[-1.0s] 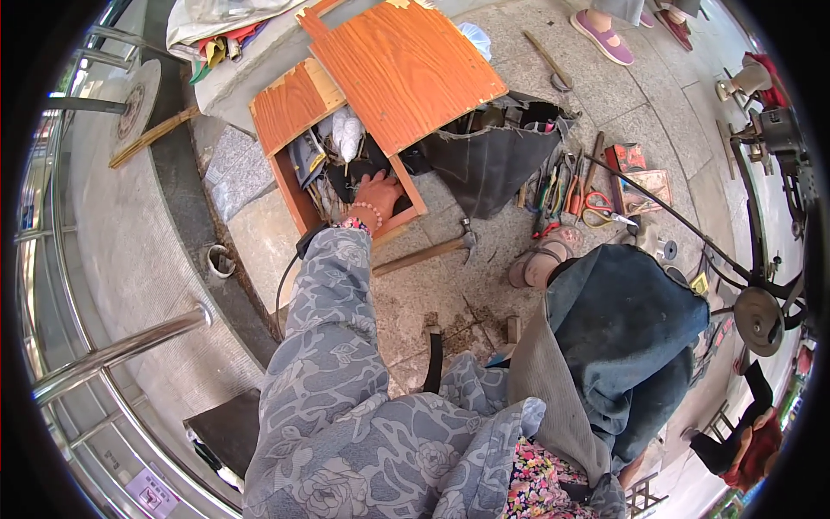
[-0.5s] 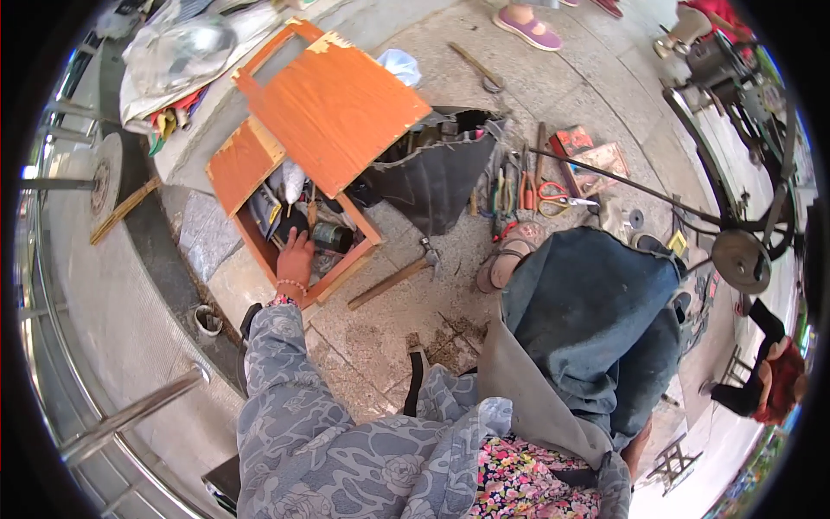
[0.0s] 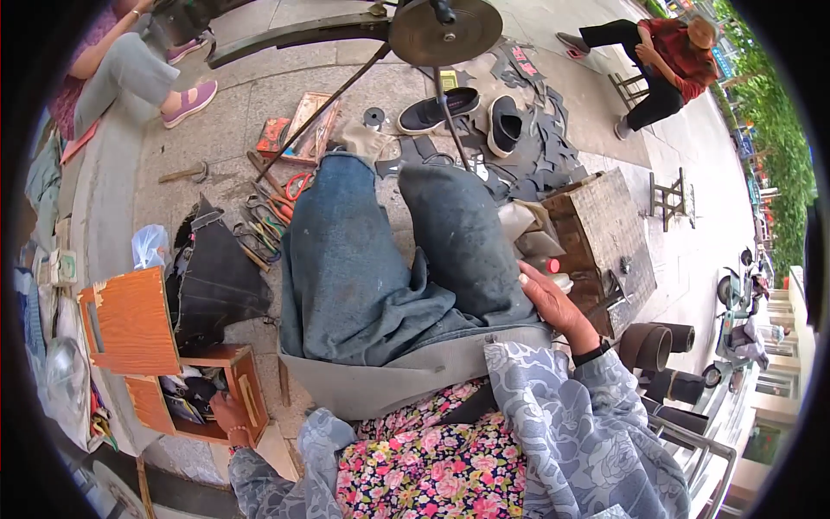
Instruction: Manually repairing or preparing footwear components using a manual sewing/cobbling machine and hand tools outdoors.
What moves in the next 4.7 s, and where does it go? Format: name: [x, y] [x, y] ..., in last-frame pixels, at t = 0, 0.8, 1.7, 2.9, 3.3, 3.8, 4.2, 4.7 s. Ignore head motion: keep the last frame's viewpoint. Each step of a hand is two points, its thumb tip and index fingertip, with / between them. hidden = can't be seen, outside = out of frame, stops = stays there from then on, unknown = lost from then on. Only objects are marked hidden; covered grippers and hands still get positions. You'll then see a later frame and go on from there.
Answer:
white thread spool on a wooden stick: hidden hidden hidden hidden [219, 364] [216, 423] [218, 403] [204, 342]
left hand: [230, 398]/[224, 394] [291, 381]/[284, 376] [234, 368]/[232, 361] [223, 352]/[219, 360] [225, 360]/[221, 358] [212, 411]/[207, 413] [215, 403]/[214, 404] [187, 350]/[190, 337]
right hand: [523, 281]/[513, 266] [540, 299]/[526, 292] unknown

